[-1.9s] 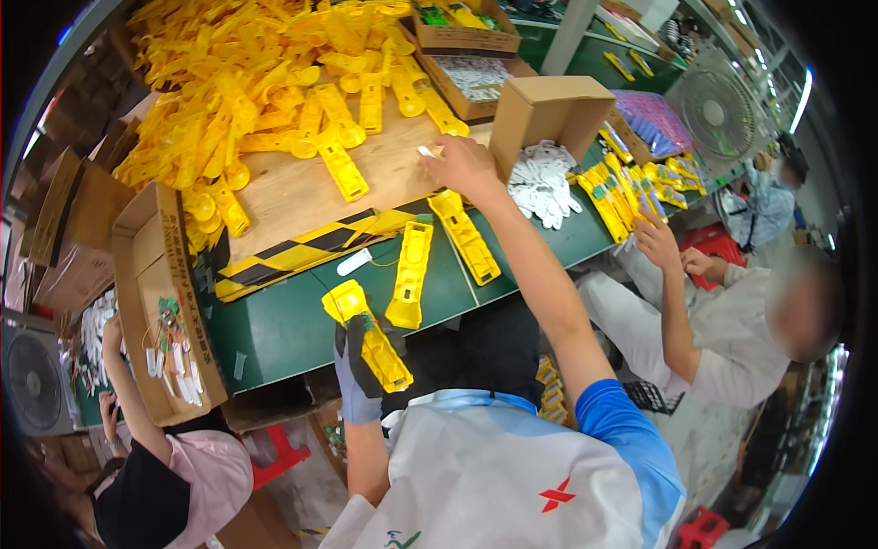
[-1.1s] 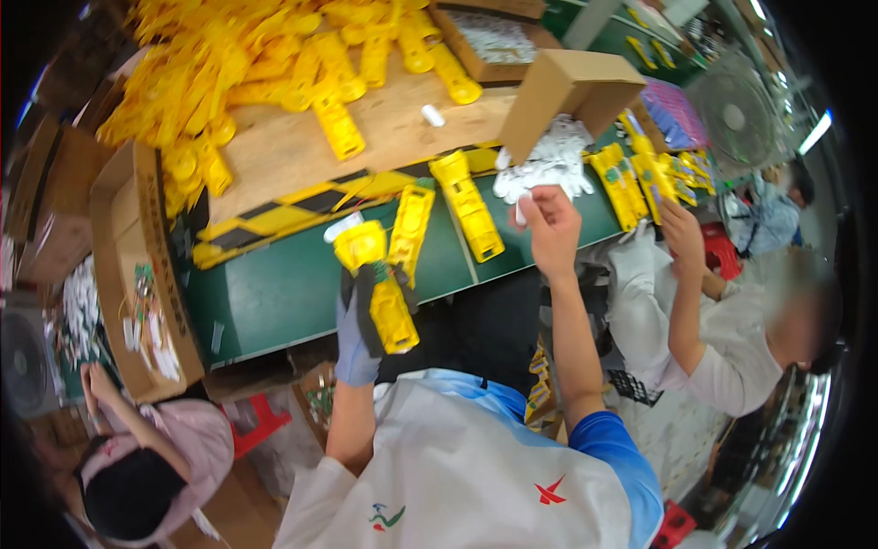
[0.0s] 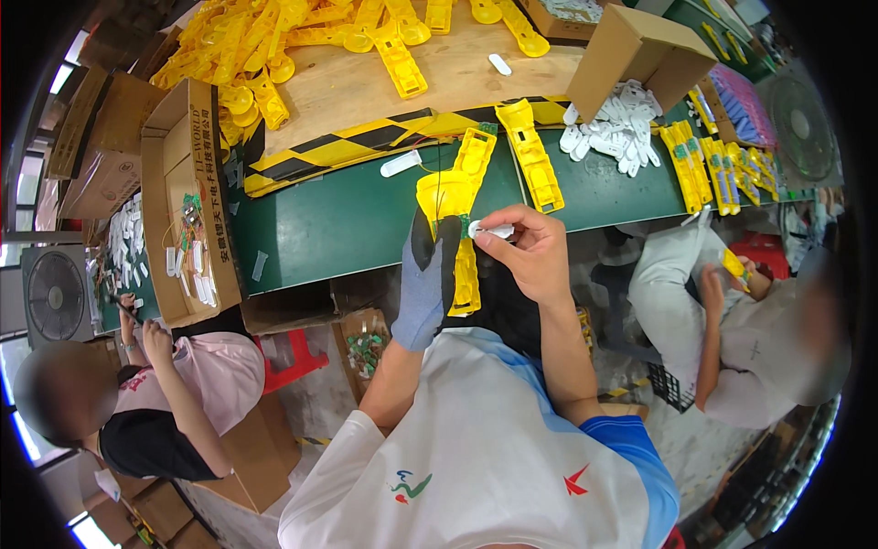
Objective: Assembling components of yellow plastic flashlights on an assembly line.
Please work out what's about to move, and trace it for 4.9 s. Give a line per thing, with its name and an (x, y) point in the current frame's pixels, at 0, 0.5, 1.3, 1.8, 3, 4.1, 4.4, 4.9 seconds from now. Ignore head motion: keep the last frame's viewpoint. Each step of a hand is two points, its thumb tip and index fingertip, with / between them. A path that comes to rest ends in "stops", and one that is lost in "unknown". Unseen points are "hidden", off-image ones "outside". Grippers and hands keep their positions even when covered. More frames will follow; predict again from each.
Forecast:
yellow flashlight shell with circuit board: (457, 244) (454, 236) (431, 249) (435, 250) (434, 255) (442, 241) (444, 239) (448, 236)
white oval plastic piece: (490, 231) (481, 233) (461, 238) (469, 224) (456, 244) (454, 227) (456, 223) (461, 218)
left hand: (454, 221)/(453, 207) (455, 230)/(445, 207) (433, 230)/(421, 212) (436, 238)/(403, 218) (420, 244)/(422, 226) (438, 244)/(433, 222) (441, 245)/(435, 219) (443, 236)/(439, 218)
right hand: (482, 236)/(483, 222) (486, 244)/(488, 228) (468, 249)/(467, 244) (476, 237)/(475, 234) (460, 255)/(455, 222) (461, 241)/(451, 212) (465, 234)/(455, 208) (467, 230)/(459, 211)

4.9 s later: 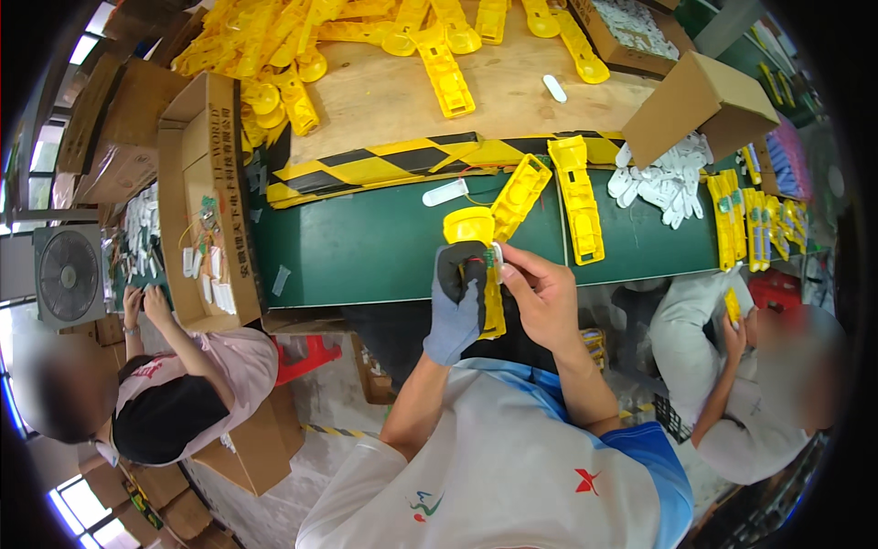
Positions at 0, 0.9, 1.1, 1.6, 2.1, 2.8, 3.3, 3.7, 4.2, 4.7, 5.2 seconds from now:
yellow flashlight shell with circuit board: (481, 270) (519, 273) (633, 245) (717, 217) (745, 229) hidden hidden hidden hidden hidden hidden
yellow flashlight shell: (519, 198) (519, 198) (519, 198) (475, 231) (462, 231) (498, 291) (543, 321) (552, 335) (396, 285) (363, 197) (389, 219)
white oval plastic piece: (498, 255) (537, 268) hidden hidden hidden hidden hidden hidden hidden hidden hidden
green circuit board with wired white LED: (543, 161) (543, 161) (543, 161) (543, 161) (543, 161) (543, 161) (543, 161) (547, 166) (539, 154) (529, 147) (440, 234)
left hand: (477, 270)/(475, 250) (518, 291)/(477, 235) (552, 274)/(541, 211) (530, 271)/(547, 231) (454, 268)/(439, 222) (477, 324)/(460, 268) (554, 325)/(539, 284) (543, 355)/(544, 311) (428, 315)/(398, 265) (379, 220)/(363, 191) (420, 241)/(391, 205)
right hand: (503, 269)/(497, 247) (517, 335)/(543, 268) (616, 294)/(642, 265) (713, 244)/(732, 238) (739, 237)/(755, 232) (529, 269)/(520, 260) (562, 142)/(567, 130) (552, 179)/(556, 159) (556, 167)/(563, 157) (532, 155)/(546, 140) (453, 251)/(458, 236)

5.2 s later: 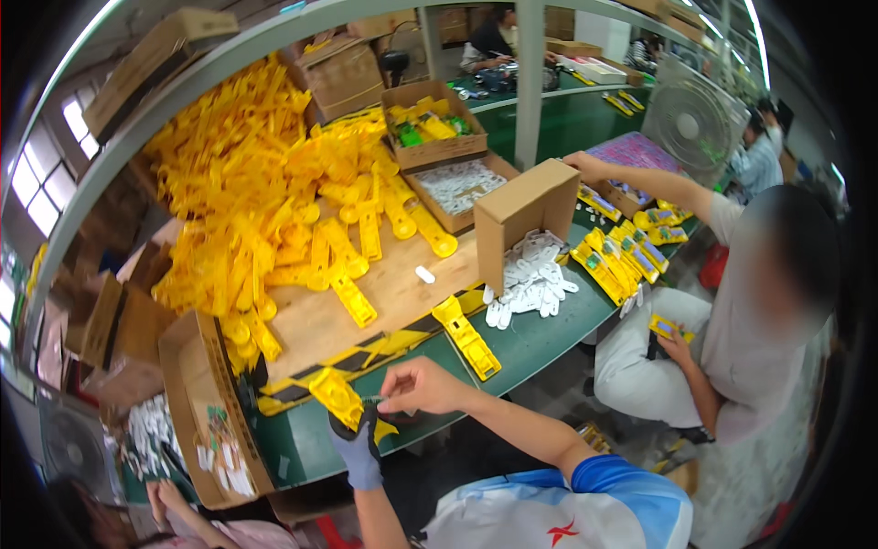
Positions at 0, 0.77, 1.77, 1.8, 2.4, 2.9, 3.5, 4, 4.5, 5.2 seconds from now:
yellow flashlight shell: (348, 406) (366, 425) (335, 419) (335, 416) (400, 402) (402, 412) (399, 402) (405, 395) stops
green circuit board with wired white LED: (375, 401) (388, 407) (401, 463) (394, 463) (392, 406) (398, 419) (394, 402) (407, 381) (404, 379) (397, 385)
left hand: (372, 414)/(346, 396) (386, 422)/(361, 406) (329, 428)/(327, 401) (334, 428)/(332, 401) (382, 437)/(378, 416) (382, 418)/(391, 400) (387, 402)/(383, 385) (385, 395)/(395, 377) (386, 391)/(398, 374) (393, 394)/(400, 388)
right hand: (386, 408)/(387, 399) (399, 406)/(393, 400) (418, 457)/(417, 451) (410, 457)/(408, 451) (408, 405)/(406, 396) (412, 416)/(410, 409) (408, 403)/(409, 396) (415, 378)/(414, 372) (411, 376)/(411, 371) (407, 381)/(409, 380)

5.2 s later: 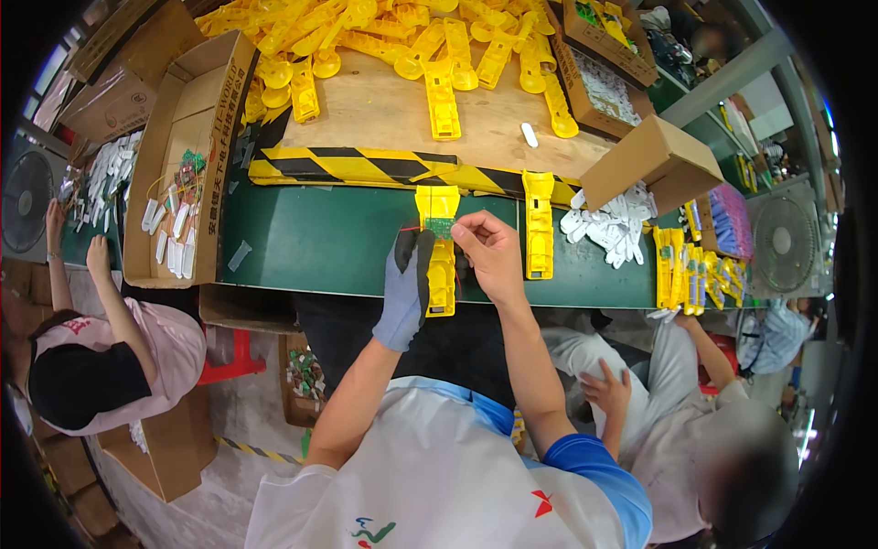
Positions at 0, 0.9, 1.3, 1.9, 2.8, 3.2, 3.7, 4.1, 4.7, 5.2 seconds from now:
yellow flashlight shell: (439, 250) (438, 252) (430, 256) (432, 254) (448, 255) (449, 258) (450, 255) (451, 256) (451, 255) (544, 276)
green circuit board with wired white LED: (439, 228) (438, 230) (432, 234) (433, 236) (450, 238) (449, 242) (456, 243) (459, 245) (461, 247) (548, 278)
white oval plastic piece: hidden hidden hidden (611, 252) (483, 254) (475, 249) (468, 246) (468, 247) (472, 247) (556, 285)
left hand: (429, 235)/(437, 233) (427, 239)/(435, 236) (413, 249)/(417, 234) (427, 232)/(444, 239) (447, 242)/(451, 238) (445, 250)/(448, 242) (454, 253)/(450, 233) (456, 255)/(453, 236) (457, 261)/(452, 240) (551, 312)/(552, 263)
right hand: (453, 230)/(454, 231) (455, 233)/(456, 244) (459, 240)/(457, 247) (601, 248)/(610, 242) (478, 258)/(480, 255) (467, 260)/(470, 248) (464, 268)/(468, 225) (466, 267)/(469, 231) (473, 275)/(471, 244) (516, 336)/(554, 279)

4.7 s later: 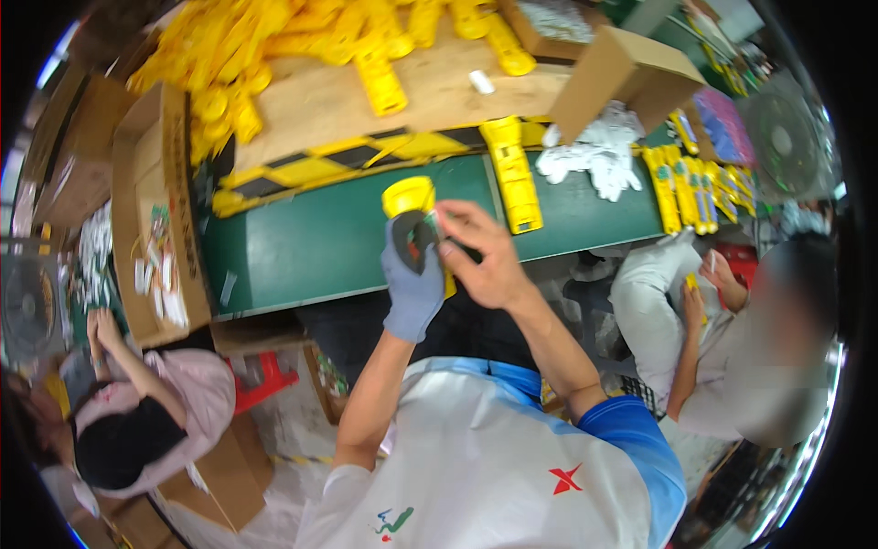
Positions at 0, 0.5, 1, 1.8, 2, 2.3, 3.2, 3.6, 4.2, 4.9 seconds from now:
yellow flashlight shell: (418, 233) (517, 232) (512, 198) (673, 183) (677, 179) (675, 181) hidden hidden hidden hidden
yellow flashlight shell: (512, 173) (512, 173) (512, 173) (512, 173) (503, 176) (463, 208) (379, 253) (415, 211) (412, 221) (412, 227)
green circuit board with wired white LED: (427, 222) (522, 232) (521, 200) (669, 161) (672, 158) (672, 159) hidden hidden hidden hidden
white oval plastic piece: (436, 220) (535, 237) hidden hidden hidden hidden hidden hidden hidden hidden
bunch of wired circuit boards: (159, 264) (159, 264) (159, 264) (159, 264) (159, 264) (159, 264) (159, 264) (159, 264) (167, 255) (237, 46)
left hand: (427, 238)/(415, 218) (534, 268)/(521, 216) (525, 226)/(519, 184) (517, 239)/(508, 182) (513, 247)/(504, 192) (484, 260)/(460, 220) (401, 279)/(384, 254) (174, 268)/(118, 230) (152, 231)/(142, 221) (201, 26)/(198, 4)
right hand: (445, 249)/(433, 217) (507, 301)/(533, 230) (537, 277)/(552, 229) (671, 204)/(688, 201) (678, 200)/(692, 198) (678, 224)/(689, 222) (399, 239)/(393, 222) (435, 200)/(426, 195) (427, 210)/(421, 203) (424, 219)/(420, 209)

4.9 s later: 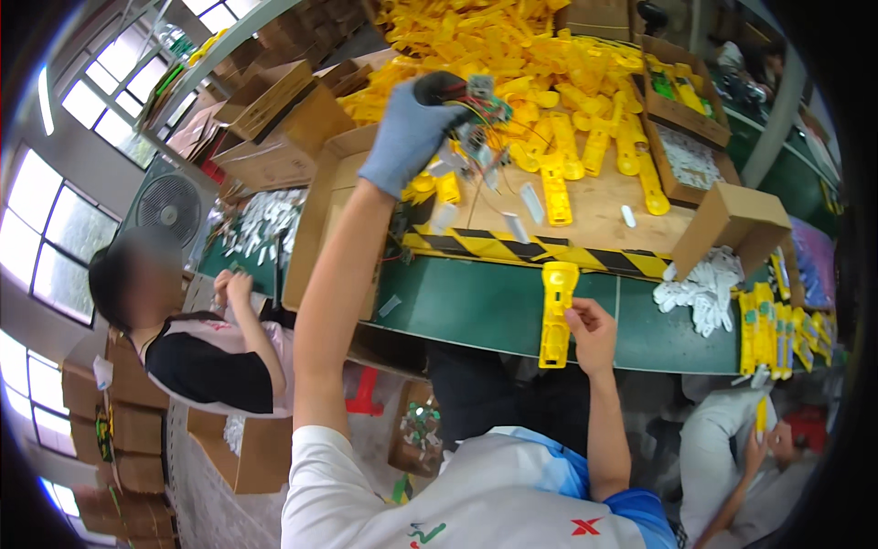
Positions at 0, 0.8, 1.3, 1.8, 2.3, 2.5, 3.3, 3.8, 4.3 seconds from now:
yellow flashlight shell: (557, 314) (555, 314) (573, 313) (620, 324) (532, 323) (533, 322) (494, 266) (478, 268) (482, 260)
bunch of wired circuit boards: (483, 137) (554, 231) stops
green circuit board with wired white LED: (401, 220) (396, 226) (434, 204) (532, 229) (528, 210) stops
left hand: (463, 111)/(459, 90) (381, 261)/(375, 207) (422, 201)/(422, 177) (533, 246)/(525, 222) (507, 331)/(523, 320) (504, 332)/(520, 319) (484, 300)/(481, 285) (485, 301)/(479, 281) (493, 302)/(490, 288)
right hand: (567, 312)/(566, 304) (570, 316)/(567, 308) (567, 317)/(563, 309) (602, 330)/(600, 321) (589, 341)/(586, 322) (669, 428)/(610, 418) (690, 316)/(597, 354) (632, 227)/(623, 228) (592, 242)/(600, 222)

